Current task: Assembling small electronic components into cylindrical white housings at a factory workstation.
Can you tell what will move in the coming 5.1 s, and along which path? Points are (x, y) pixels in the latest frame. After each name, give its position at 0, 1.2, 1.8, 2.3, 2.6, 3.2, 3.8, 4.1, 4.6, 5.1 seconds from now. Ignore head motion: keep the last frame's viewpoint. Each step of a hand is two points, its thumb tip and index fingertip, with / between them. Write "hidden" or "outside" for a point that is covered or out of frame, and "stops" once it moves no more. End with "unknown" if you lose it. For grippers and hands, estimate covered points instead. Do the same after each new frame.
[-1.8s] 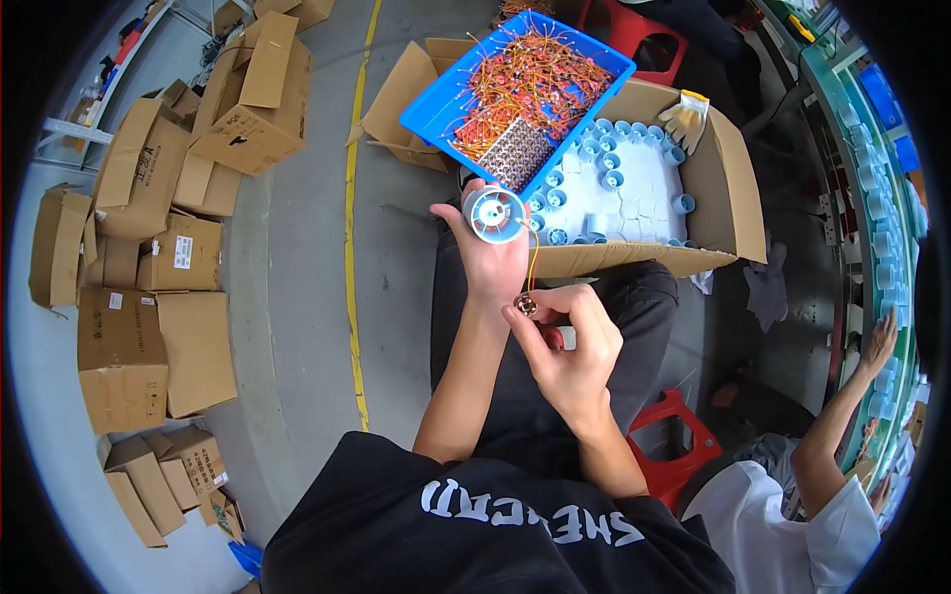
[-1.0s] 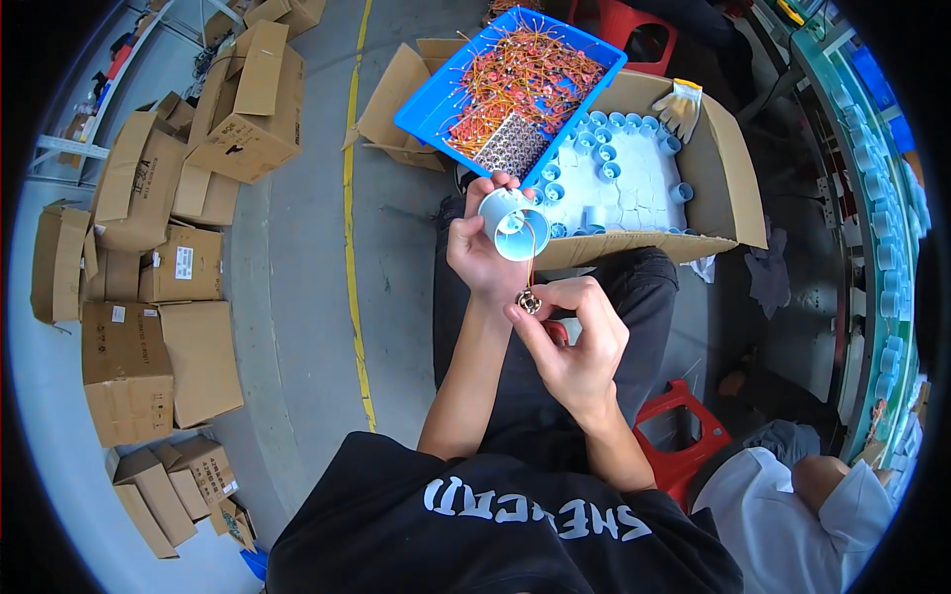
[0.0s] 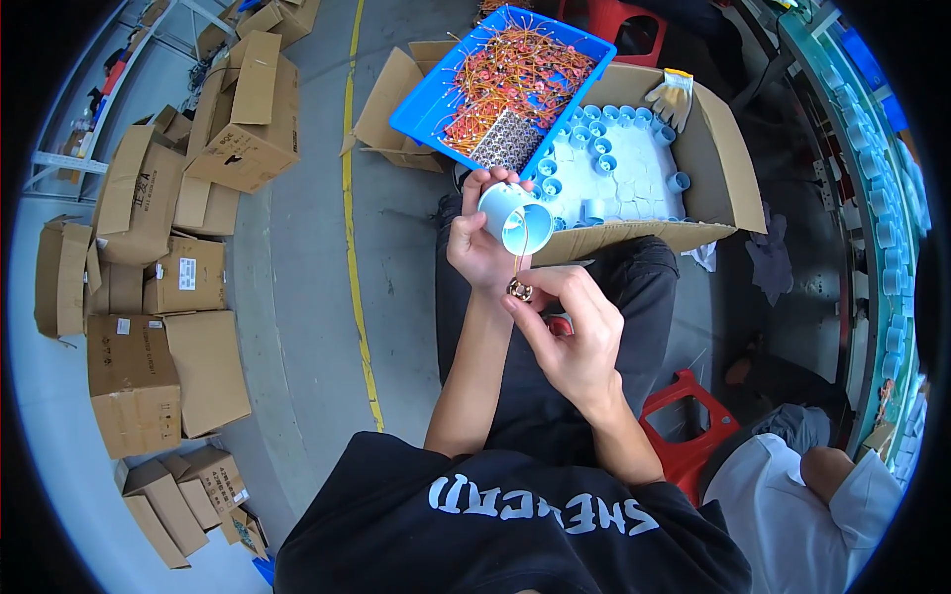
pale blue cylindrical housing: (517, 220) (510, 244) (567, 277) (576, 293) (563, 291) (562, 236) (613, 219) (619, 227) (619, 226) (601, 234)
small round component with orange wire: (520, 290) hidden hidden hidden hidden hidden (613, 222) hidden hidden hidden
left hand: (475, 215)/(484, 174) (517, 209)/(542, 205) (553, 225)/(564, 231) (572, 246)/(580, 240) (553, 244)/(564, 235) (548, 203)/(558, 205) (592, 170)/(611, 180) (588, 170)/(605, 176) (613, 247)/(604, 195) (595, 239)/(588, 211)
right hand: (511, 303)/(527, 279) (560, 263)/(571, 253) (566, 291)/(597, 254) (567, 310)/(595, 266) (562, 305)/(577, 260) (572, 247)/(592, 218) (611, 240)/(650, 190) (610, 247)/(639, 197) (618, 252)/(645, 204) (606, 246)/(620, 208)

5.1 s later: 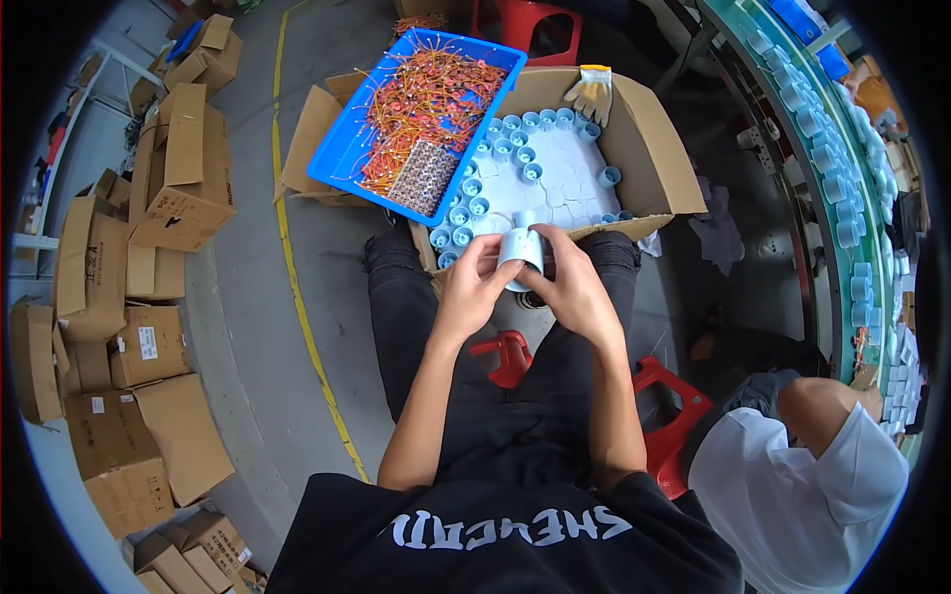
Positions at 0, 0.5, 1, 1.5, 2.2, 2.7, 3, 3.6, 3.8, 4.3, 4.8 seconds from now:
pale blue cylindrical housing: (522, 257) (506, 260) (510, 254) (514, 264) (520, 273) (520, 270) (523, 282) (528, 260) (582, 240) (774, 65) (761, 37)
small round component with orange wire: hidden hidden hidden hidden hidden hidden hidden (529, 263) (583, 239) hidden hidden
left hand: (517, 263)/(506, 235) (505, 265)/(494, 239) (508, 261)/(491, 235) (522, 278)/(497, 241) (527, 297)/(499, 239) (507, 276)/(485, 238) (499, 237)/(504, 230) (517, 261)/(511, 237) (566, 240)/(561, 222) (486, 295)/(487, 294) (475, 294)/(478, 296)
right hand: (527, 269)/(537, 227) (520, 277)/(525, 237) (511, 276)/(528, 230) (515, 280)/(535, 241) (524, 292)/(539, 241) (528, 286)/(540, 237) (530, 292)/(534, 245) (525, 294)/(554, 246) (569, 255)/(603, 220) (765, 55)/(790, 64) (751, 35)/(777, 41)

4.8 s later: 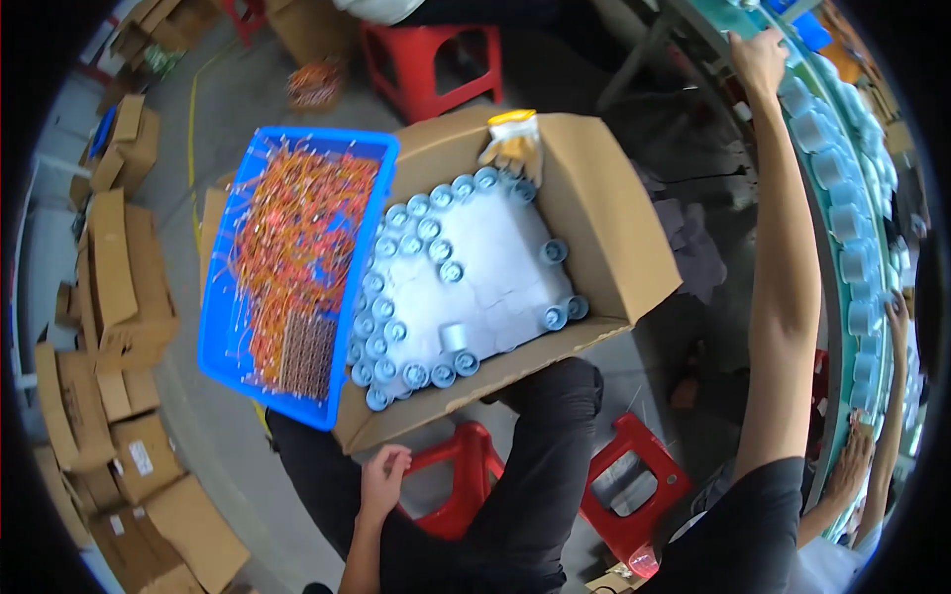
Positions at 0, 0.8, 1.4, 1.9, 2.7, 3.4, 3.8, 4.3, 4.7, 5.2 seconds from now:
pale blue cylindrical housing: (450, 272) (440, 284) (386, 424) (389, 440) (384, 544) (342, 527) (329, 540) (329, 538) (348, 503) (365, 508)
small round component with orange wire: hidden hidden hidden (327, 269) (397, 542) (404, 573) (389, 581) (384, 567) (349, 547) (362, 541)
left hand: (402, 455)/(407, 453) (378, 450)/(384, 446) (362, 410)/(380, 403) (365, 422)/(388, 423) (400, 559)/(411, 532) (300, 526)/(303, 514) (293, 545)/(291, 523) (283, 535)/(291, 520) (300, 511)/(314, 477) (317, 511)/(336, 478)
right hand: (734, 28)/(771, 34) (446, 303)/(451, 293) (333, 267)/(336, 248) (325, 269)/(332, 277) (417, 551)/(401, 542) (394, 574)/(412, 575) (375, 581)/(394, 582) (369, 568)/(388, 568) (350, 552)/(354, 545) (364, 545)/(371, 540)

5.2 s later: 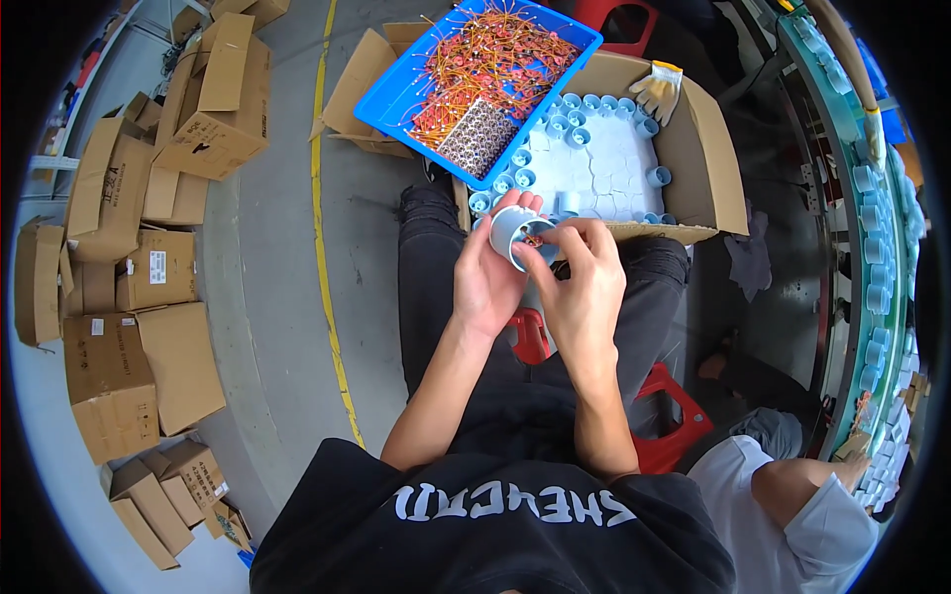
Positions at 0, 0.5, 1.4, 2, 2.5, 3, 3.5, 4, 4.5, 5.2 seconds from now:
pale blue cylindrical housing: (522, 238) (516, 242) (517, 242) (517, 240) (515, 244) (512, 246) (504, 253) (508, 251) (505, 254) (500, 264)
small round component with orange wire: (533, 241) hidden hidden (528, 250) (531, 254) (522, 252) (515, 257) (520, 255) (516, 256) (522, 248)
left hand: (481, 215)/(516, 192) (474, 211)/(508, 198) (465, 211)/(505, 197) (468, 211)/(508, 194) (457, 211)/(498, 191) (458, 211)/(496, 200) (448, 220)/(490, 208) (466, 210)/(522, 197) (458, 215)/(506, 206) (467, 217)/(518, 219)
right hand: (529, 250)/(550, 235) (532, 265)/(550, 248) (538, 266)/(550, 241) (529, 263)/(544, 246) (531, 263)/(545, 240) (522, 265)/(537, 244) (511, 268)/(532, 257) (517, 269)/(532, 247) (505, 270)/(531, 233) (492, 273)/(521, 220)

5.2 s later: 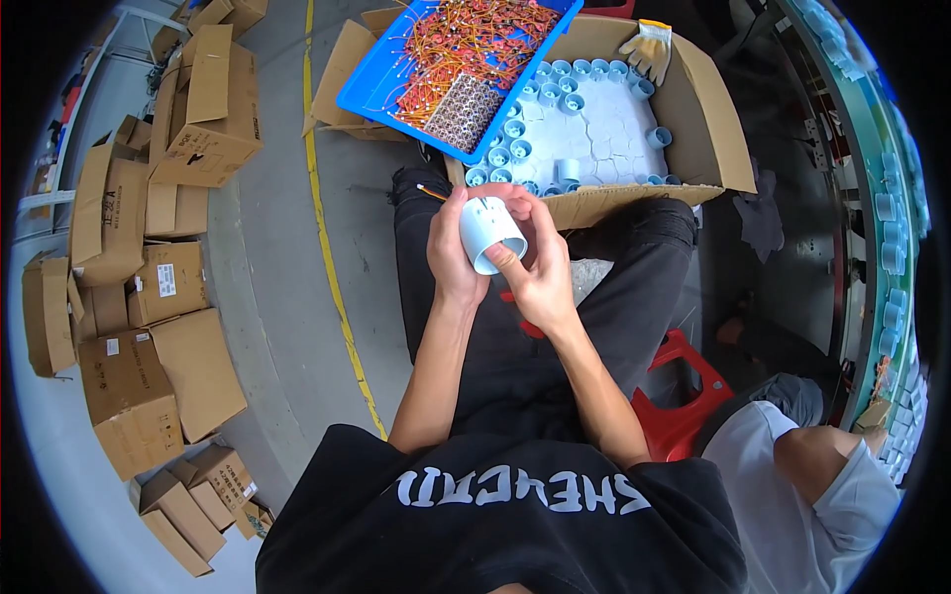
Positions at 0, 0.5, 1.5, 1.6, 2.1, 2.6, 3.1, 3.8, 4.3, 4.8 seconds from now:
pale blue cylindrical housing: (492, 235) (514, 208) (522, 195) (521, 195) (518, 195) (513, 202) (531, 190) (522, 208) (507, 211) (502, 217)
small round component with orange wire: (511, 215) (515, 210) hidden hidden hidden hidden (531, 191) (536, 214) (522, 216) hidden
left hand: (452, 190)/(506, 187) (464, 200)/(484, 180) (515, 192)/(498, 167) (514, 193)/(498, 170) (522, 191)/(512, 163) (516, 194)/(508, 167) (528, 222)/(509, 162) (532, 264)/(488, 166) (529, 264)/(477, 167) (525, 270)/(470, 173)
right hand: (484, 244)/(509, 187) (509, 215)/(517, 175) (531, 212)/(553, 170) (531, 213)/(552, 171) (531, 226)/(554, 175) (516, 236)/(550, 181) (554, 208)/(544, 172) (556, 203)/(527, 179) (544, 213)/(552, 177) (524, 244)/(539, 216)

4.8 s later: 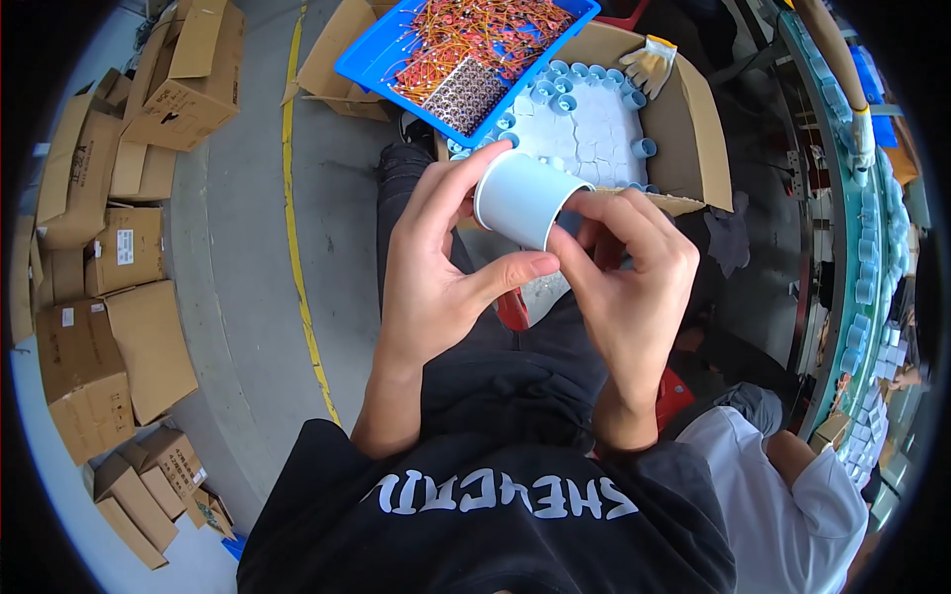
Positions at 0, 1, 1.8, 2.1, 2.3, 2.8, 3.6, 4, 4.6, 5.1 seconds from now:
pale blue cylindrical housing: (530, 202) (528, 208) (544, 184) (543, 202) (536, 206) (537, 185) (545, 210) (554, 202) (670, 176) (843, 173)
small round component with orange wire: hidden hidden (549, 197) hidden hidden hidden hidden hidden (669, 174) hidden
left hand: (549, 259)/(502, 152) (548, 263)/(504, 154) (543, 237)/(506, 131) (569, 241)/(539, 152) (571, 238)/(535, 165) (557, 192)/(531, 160) (525, 161)/(534, 164) (556, 182)/(553, 174) (625, 179)/(619, 159) (501, 205)/(505, 201)
right hand: (548, 232)/(568, 206) (550, 241)/(566, 217) (574, 218)/(620, 193) (528, 232)/(566, 174) (530, 224)/(559, 181) (535, 199)/(554, 170) (540, 230)/(567, 170) (546, 223)/(572, 184) (658, 186)/(696, 170) (844, 166)/(855, 180)

